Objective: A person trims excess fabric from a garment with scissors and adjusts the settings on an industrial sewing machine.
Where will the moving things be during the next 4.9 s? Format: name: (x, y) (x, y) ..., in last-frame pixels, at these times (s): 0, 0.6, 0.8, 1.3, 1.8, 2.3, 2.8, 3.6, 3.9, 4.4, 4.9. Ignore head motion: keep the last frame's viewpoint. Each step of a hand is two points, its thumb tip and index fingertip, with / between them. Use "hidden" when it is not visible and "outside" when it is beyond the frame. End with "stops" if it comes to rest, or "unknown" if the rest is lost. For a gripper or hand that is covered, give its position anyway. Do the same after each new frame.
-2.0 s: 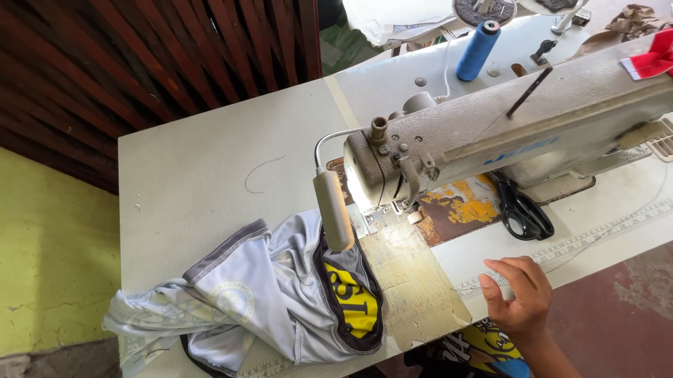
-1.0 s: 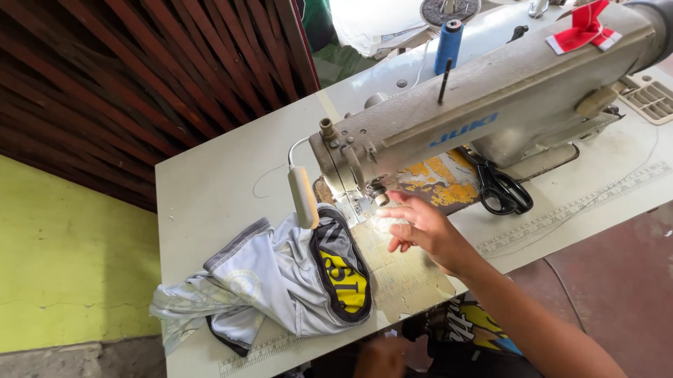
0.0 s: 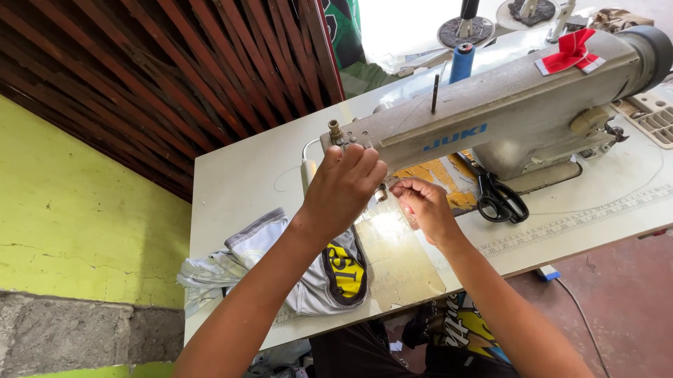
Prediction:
black-handled scissors: (493, 194) (493, 194) (493, 194) (493, 194) (493, 194) (493, 194) (486, 189) outside (460, 363) (513, 210) (521, 202)
thin sewing thread: (387, 185) (385, 189) (385, 198) (431, 174) (350, 166) (369, 195) (385, 293) (385, 306) (384, 308) (370, 221) (362, 286)
left hand: (369, 172)/(370, 175) (372, 174)/(374, 180) (374, 175)/(375, 181) (339, 211)/(347, 204) (366, 222)/(378, 189) (362, 229)/(371, 202) (401, 332)/(402, 338) (395, 330)/(400, 337) (395, 329)/(398, 336) (374, 229)/(372, 232) (363, 301)/(360, 304)
right hand: (397, 191)/(391, 194) (390, 200)/(383, 202) (382, 209)/(379, 217) (446, 172)/(437, 173) (355, 160)/(345, 165) (374, 208)/(374, 210) (487, 207)/(500, 194) outside outside (530, 238)/(533, 218) (412, 343)/(412, 333)

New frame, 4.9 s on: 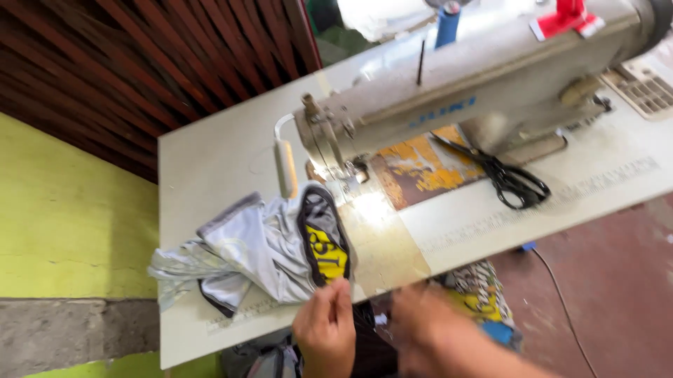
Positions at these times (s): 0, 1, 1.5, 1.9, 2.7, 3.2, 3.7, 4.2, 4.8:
thin sewing thread: (345, 273) (367, 194) (370, 170) (366, 162) (353, 159) (352, 157) (343, 160) (335, 190) (347, 201)
left hand: (347, 286)/(343, 289) (364, 201)/(364, 208) (333, 194)/(335, 191) (330, 192)/(332, 179) (338, 171)/(334, 162) (340, 171)/(337, 159) (337, 167)/(338, 164) (333, 206)/(336, 202) (369, 255)/(367, 256)
right hand: (396, 320)/(396, 311) (374, 200)/(373, 197) (377, 180)/(375, 172) (372, 172)/(370, 163) (363, 162)/(358, 156) (361, 159)/(356, 153) (358, 159)/(352, 156) (372, 150)/(361, 136) (355, 206)/(350, 206)

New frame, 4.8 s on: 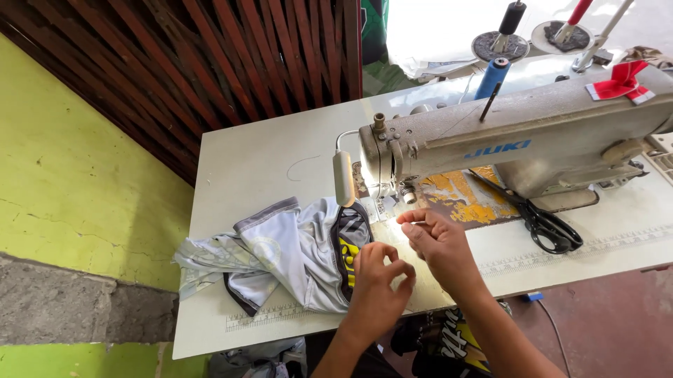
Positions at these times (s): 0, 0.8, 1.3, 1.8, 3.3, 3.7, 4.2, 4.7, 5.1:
thin sewing thread: (397, 219) (391, 244) (389, 202) (450, 251) (384, 227) (397, 210) (390, 232) (460, 257) (446, 252)
left hand: (412, 275)/(410, 276) (387, 196)/(381, 201) (354, 211)/(355, 216) (445, 258)/(449, 251) (402, 254)/(398, 256) (386, 203)/(375, 202) (401, 257)/(396, 262) (455, 268)/(460, 255) (453, 261)/(452, 263)
right hand: (406, 226)/(398, 225) (400, 277)/(392, 269) (404, 200)/(403, 202) (446, 260)/(445, 276) (388, 220)/(387, 217) (406, 217)/(403, 211) (396, 218)/(389, 215) (455, 264)/(448, 280) (548, 245)/(546, 255)

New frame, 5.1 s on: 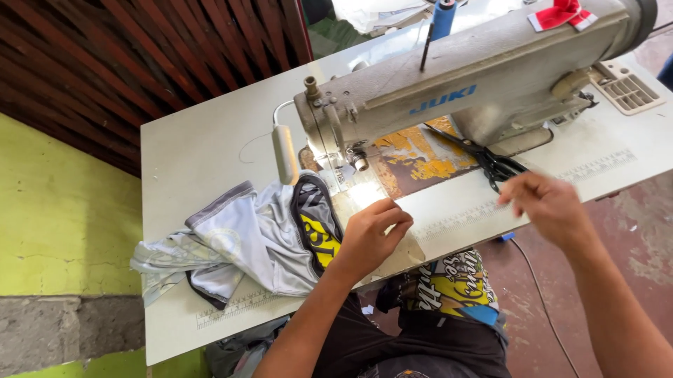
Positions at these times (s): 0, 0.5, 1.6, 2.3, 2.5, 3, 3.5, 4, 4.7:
black-handled scissors: (491, 164) (488, 180) (425, 266) (485, 175) stops
thin sewing thread: (406, 213) (410, 208) (371, 208) hidden hidden hidden hidden hidden hidden
left hand: (413, 221)/(412, 223) (412, 214)/(412, 217) (372, 215)/(375, 219) (333, 175)/(328, 168) (334, 178)/(329, 170) (332, 176)/(331, 175) stops
right hand: (506, 189)/(505, 199) (505, 209)/(513, 201) (431, 307)/(436, 305) (479, 179)/(480, 161) (418, 192)/(409, 179) (392, 194)/(384, 189) (391, 194)/(383, 189) (364, 176)/(364, 173) (346, 174)/(353, 176)

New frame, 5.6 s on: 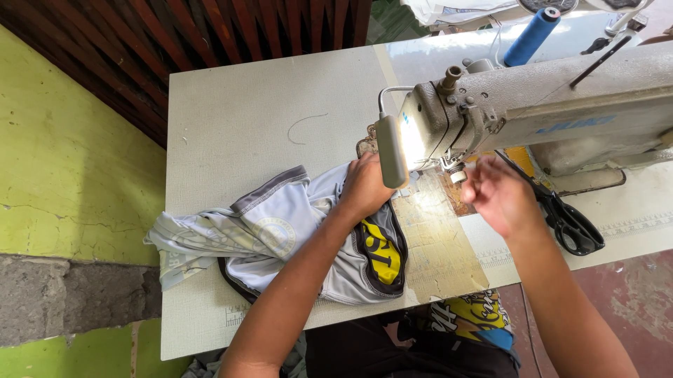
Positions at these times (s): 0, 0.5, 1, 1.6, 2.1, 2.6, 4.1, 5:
gray jersey with dark trim and yellow print: (288, 233) (288, 233) (288, 233) (293, 231) (293, 210) (300, 188) (303, 208) (304, 208)
left hand: (396, 177)/(396, 173) (407, 194)/(393, 176) (378, 171)/(381, 169) (378, 206)/(401, 186) (391, 199)/(396, 177) (400, 200)/(397, 183) (393, 183)/(389, 170) (418, 226)/(413, 211)
right hand: (485, 180)/(483, 177) (449, 227)/(446, 232) (448, 185)/(446, 177) (427, 264)/(421, 263) (428, 242)/(415, 232) (428, 219)/(418, 208) (436, 245)/(430, 239) (436, 252)/(430, 249)

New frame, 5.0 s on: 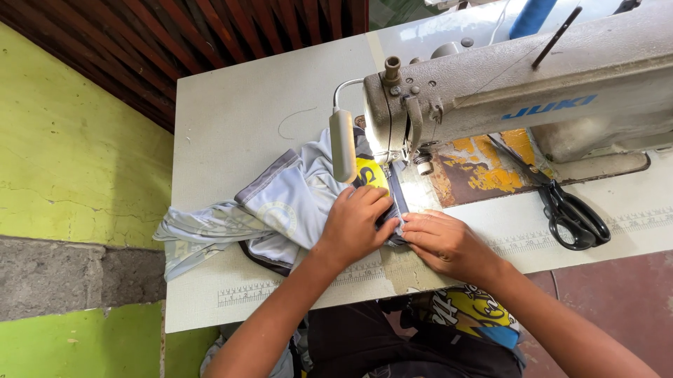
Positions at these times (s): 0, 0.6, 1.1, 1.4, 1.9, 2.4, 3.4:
left hand: (396, 217)/(392, 201) (393, 216)/(391, 201) (392, 215)/(391, 198) (391, 214)/(397, 185) (390, 215)/(390, 200) (390, 212)/(389, 197) (385, 200)/(384, 183)
right hand: (407, 243)/(401, 240) (407, 241)/(402, 241) (406, 241)/(401, 239) (408, 241)/(401, 239) (408, 242)/(402, 240) (407, 238)/(401, 236) (401, 224)/(396, 222)

